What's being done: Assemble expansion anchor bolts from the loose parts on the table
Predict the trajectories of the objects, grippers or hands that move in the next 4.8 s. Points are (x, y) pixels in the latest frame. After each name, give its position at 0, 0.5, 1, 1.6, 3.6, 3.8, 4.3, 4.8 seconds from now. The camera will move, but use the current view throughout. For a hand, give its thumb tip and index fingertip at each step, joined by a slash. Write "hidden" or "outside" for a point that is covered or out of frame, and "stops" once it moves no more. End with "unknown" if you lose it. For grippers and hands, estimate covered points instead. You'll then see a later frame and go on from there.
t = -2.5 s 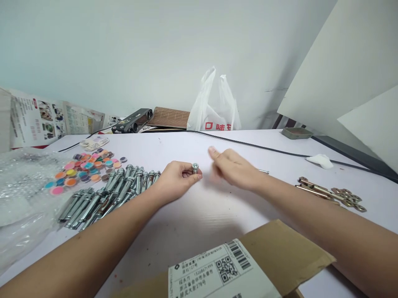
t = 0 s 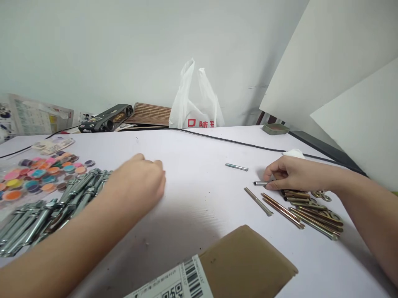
silver threaded bolt: (237, 166) (230, 166) (182, 184) (169, 179) (174, 174) (174, 176) (174, 180) (173, 180)
silver expansion sleeve: (261, 183) (231, 169) (177, 171) (181, 164) (175, 177) (176, 178) hidden hidden
small metal nut: hidden hidden hidden hidden hidden (204, 174) (180, 173) (179, 174)
left hand: (159, 177)/(154, 184) (190, 191)/(183, 203) (182, 170)/(185, 186) (183, 175)/(177, 180) (182, 179)/(176, 183) (183, 180)/(177, 185) (183, 182)/(179, 190) (183, 183)/(177, 191)
right hand: (269, 185)/(277, 189) (236, 170)/(237, 171) (185, 176)/(186, 176) (187, 167)/(182, 162) (255, 159)/(261, 159) (208, 178)/(211, 176) (184, 179)/(181, 177) (179, 185)/(178, 170)

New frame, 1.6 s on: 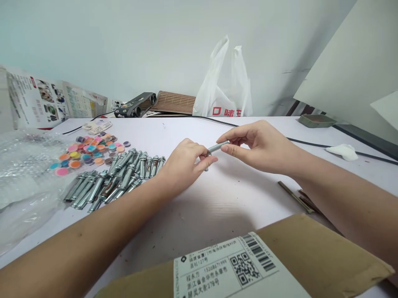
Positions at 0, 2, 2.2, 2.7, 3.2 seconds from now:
silver expansion sleeve: (217, 147) (206, 161) (207, 162) hidden hidden
small metal nut: hidden hidden (241, 159) (215, 156) (213, 158)
left hand: (216, 159)/(208, 164) (213, 164)/(205, 167) (214, 165)/(206, 169) (215, 166)/(209, 174) (215, 167)/(207, 175)
right hand: (224, 150)/(217, 145) (294, 150)/(302, 151) (247, 163)/(247, 162) (219, 162)/(215, 160) (214, 168)/(211, 154)

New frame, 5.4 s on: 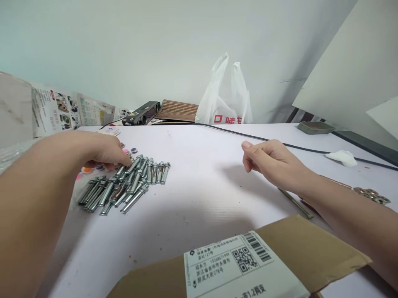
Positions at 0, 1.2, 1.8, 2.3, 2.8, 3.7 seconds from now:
brass-coloured threaded bolt: (296, 204) (293, 200) (244, 177) (217, 160) (216, 162) (214, 164)
brass-coloured expansion sleeve: hidden hidden (350, 173) (332, 180) (310, 141) (226, 143)
right hand: (242, 145)/(251, 173) (294, 197)/(317, 210) (251, 185)/(248, 194) (333, 180)/(330, 179) (307, 148)/(306, 156) (223, 149)/(216, 138)

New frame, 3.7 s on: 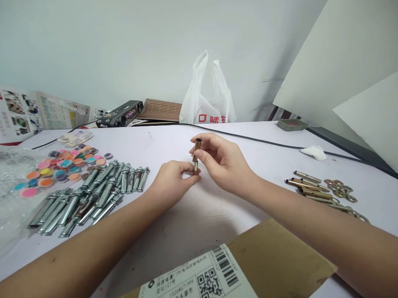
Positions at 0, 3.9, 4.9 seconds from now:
brass-coloured threaded bolt: (195, 167) (185, 161) (188, 163)
brass-coloured expansion sleeve: (197, 148) (186, 163) (187, 165)
left hand: (200, 176)/(201, 176) (204, 163)/(195, 170) (196, 164)/(193, 173)

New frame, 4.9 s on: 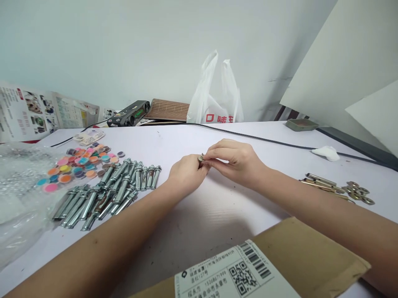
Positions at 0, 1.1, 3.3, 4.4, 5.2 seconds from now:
brass-coloured washer: (202, 157) (203, 162) (197, 162) (194, 163) (197, 151)
brass-coloured hex nut: hidden hidden (275, 186) (196, 162) (198, 149)
right hand: (210, 161)/(205, 162) (209, 168)/(204, 167) (274, 192)/(292, 196) (198, 161)/(195, 162) (198, 146)/(199, 154)

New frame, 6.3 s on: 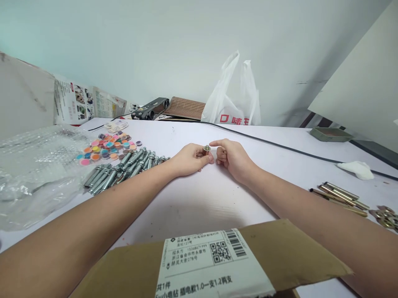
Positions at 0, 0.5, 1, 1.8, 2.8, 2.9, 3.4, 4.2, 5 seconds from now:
left hand: (214, 159)/(214, 163) (215, 160)/(215, 163) (215, 160)/(216, 164) (216, 162)/(211, 168) (217, 161)/(212, 168) (216, 162)/(214, 166) (215, 161)/(215, 165) (211, 161)/(211, 166) (211, 156)/(210, 157)
right hand: (217, 140)/(212, 145) (212, 142)/(212, 138) (206, 151)/(205, 146) (207, 155)/(205, 148) (208, 155)/(204, 144) (214, 147)/(213, 153) (221, 144)/(215, 149) (213, 150)/(212, 152) (213, 156)/(209, 147)

